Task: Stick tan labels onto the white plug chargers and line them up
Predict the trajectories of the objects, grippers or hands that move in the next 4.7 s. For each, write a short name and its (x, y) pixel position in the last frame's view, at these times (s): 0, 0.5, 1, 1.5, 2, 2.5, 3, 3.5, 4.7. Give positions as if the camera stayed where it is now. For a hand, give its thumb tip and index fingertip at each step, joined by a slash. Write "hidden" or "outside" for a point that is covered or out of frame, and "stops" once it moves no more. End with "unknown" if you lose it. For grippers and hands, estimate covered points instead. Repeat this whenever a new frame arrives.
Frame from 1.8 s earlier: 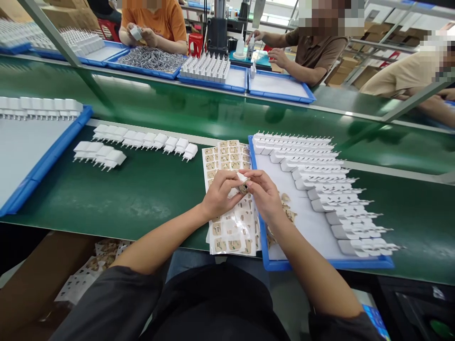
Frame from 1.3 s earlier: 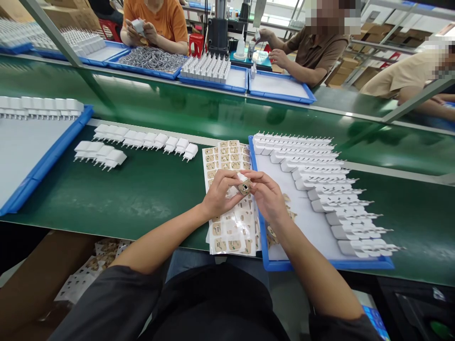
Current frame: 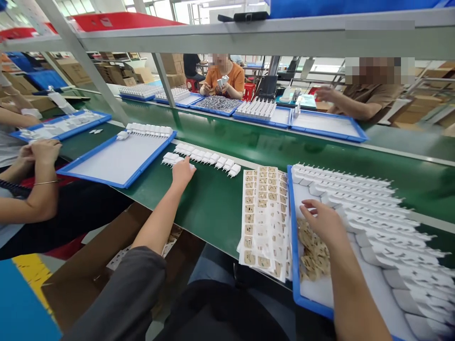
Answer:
white plug charger: (222, 173) (193, 168) stops
tan label: hidden hidden hidden hidden hidden hidden hidden (351, 193) (290, 206)
left hand: (195, 168)/(191, 161) (237, 180)/(239, 176) (264, 214)/(269, 194) (265, 214)/(270, 195) (263, 207)/(261, 191) (266, 208)/(268, 196) (269, 217)/(272, 198) (282, 204)/(283, 193) (285, 208)/(275, 194)
right hand: (302, 206)/(302, 205) (278, 208)/(275, 199) (272, 207)/(270, 202) (271, 208)/(270, 201) (270, 207)/(271, 198) (270, 206)/(269, 200) (271, 203)/(268, 205) (366, 195)/(365, 196) (291, 208)/(289, 208)

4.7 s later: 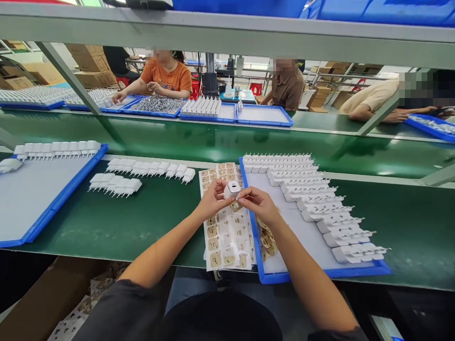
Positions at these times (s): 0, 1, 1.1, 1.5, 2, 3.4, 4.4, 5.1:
white plug charger: (232, 189) (231, 195) (231, 196) (231, 195) (230, 196) (232, 197) (168, 182) (142, 187)
left hand: (236, 200)/(227, 189) (237, 203)/(233, 190) (236, 203)/(233, 189) (236, 203)/(233, 189) (236, 203)/(234, 190) (235, 204)/(231, 195) (174, 183)/(169, 177) (203, 188)/(203, 182)
right hand: (239, 199)/(239, 199) (240, 191)/(241, 191) (241, 190)/(241, 191) (240, 191)/(241, 191) (238, 192)/(239, 191) (238, 195)/(235, 189) (261, 189)/(260, 186) (238, 199)/(236, 192)

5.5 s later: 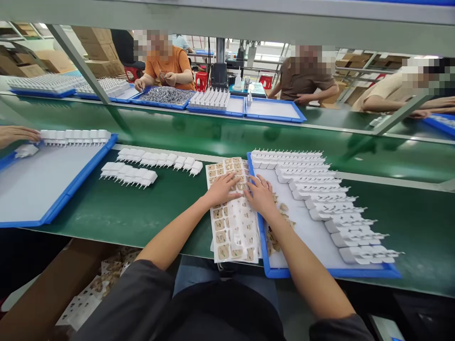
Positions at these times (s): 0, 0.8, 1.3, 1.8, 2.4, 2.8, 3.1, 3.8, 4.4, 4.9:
white plug charger: hidden hidden hidden hidden hidden (276, 179) (246, 183) (238, 191) stops
tan label: hidden hidden (242, 185) (251, 178) (334, 170) (295, 176) (252, 191) (248, 192) (244, 192) (243, 193)
left hand: (241, 195)/(240, 179) (242, 198)/(241, 180) (242, 198)/(241, 180) (240, 200)/(241, 181) (307, 203)/(303, 189) (277, 179)/(268, 171) (242, 187)/(241, 177) (245, 199)/(246, 185) stops
right hand: (246, 189)/(244, 185) (246, 187)/(244, 184) (247, 186)/(244, 184) (260, 178)/(258, 177) (346, 175)/(344, 175) (305, 175)/(304, 175) (253, 194)/(253, 194) (254, 186)/(255, 187) (250, 188)/(251, 188) (248, 189)/(250, 189)

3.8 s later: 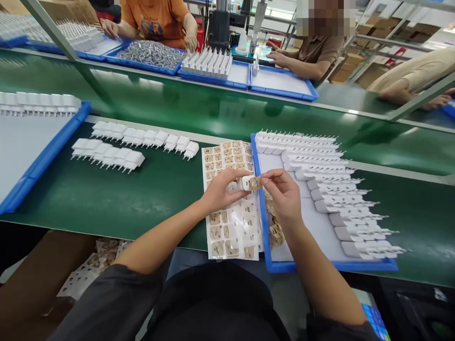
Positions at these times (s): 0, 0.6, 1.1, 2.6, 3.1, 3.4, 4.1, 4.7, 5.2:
white plug charger: (244, 183) (245, 184) (245, 185) (243, 185) (238, 176) (206, 159) (148, 160) stops
tan label: (255, 184) (250, 184) (249, 185) (245, 186) (277, 177) hidden hidden hidden hidden
left hand: (250, 192)/(252, 175) (250, 191)/(252, 176) (249, 191)/(252, 178) (247, 190)/(246, 178) (245, 182)/(241, 169) (211, 167)/(205, 148) (197, 166)/(195, 156) (236, 187)/(237, 167) (237, 187)/(236, 167)
right hand: (263, 178)/(264, 178) (258, 180)/(259, 180) (255, 181)/(258, 181) (253, 185)/(250, 177) (283, 173)/(284, 169) (286, 176)/(286, 176) (250, 179)/(247, 173) (241, 179)/(239, 174) (237, 173)/(236, 176)

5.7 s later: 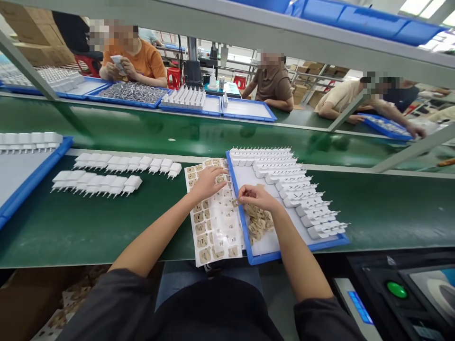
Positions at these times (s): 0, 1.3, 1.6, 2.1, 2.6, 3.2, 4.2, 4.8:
white plug charger: hidden (228, 191) (228, 194) (226, 194) (226, 192) (228, 194) (224, 190) (150, 183)
tan label: (235, 201) (235, 196) (234, 191) (230, 192) (230, 192) (230, 194) hidden hidden
left hand: (226, 180)/(228, 173) (232, 199)/(230, 186) (231, 201)/(229, 188) (231, 200)/(229, 187) (231, 199)/(229, 187) (230, 200)/(228, 189) (229, 197)/(223, 186) (156, 182)/(150, 180)
right hand: (239, 198)/(241, 198) (239, 195)/(239, 196) (238, 187)/(241, 188) (235, 188)/(238, 188) (234, 189)/(236, 188) (236, 186)/(238, 182) (234, 194)/(233, 195) (251, 184)/(251, 180)

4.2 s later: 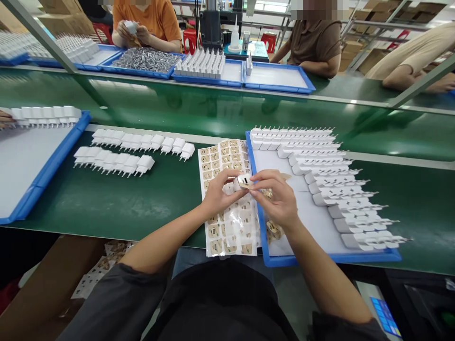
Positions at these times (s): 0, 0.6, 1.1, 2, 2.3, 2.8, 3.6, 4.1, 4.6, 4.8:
white plug charger: (242, 182) (160, 166) (153, 166) stops
tan label: hidden hidden hidden (235, 165) (246, 161) (278, 164) (246, 183) (246, 175) stops
left hand: (246, 190)/(241, 176) (166, 165)/(161, 161) (200, 167)/(200, 159) (237, 171)/(235, 159) (236, 173)/(234, 160) (256, 149)/(257, 136) (245, 183)/(240, 168) stops
right hand: (254, 189)/(253, 190) (274, 175)/(275, 170) (244, 183)/(239, 175) (241, 163)/(239, 163) (252, 159)/(250, 159) (285, 161)/(284, 163) (248, 182)/(249, 182) (251, 171)/(254, 171) stops

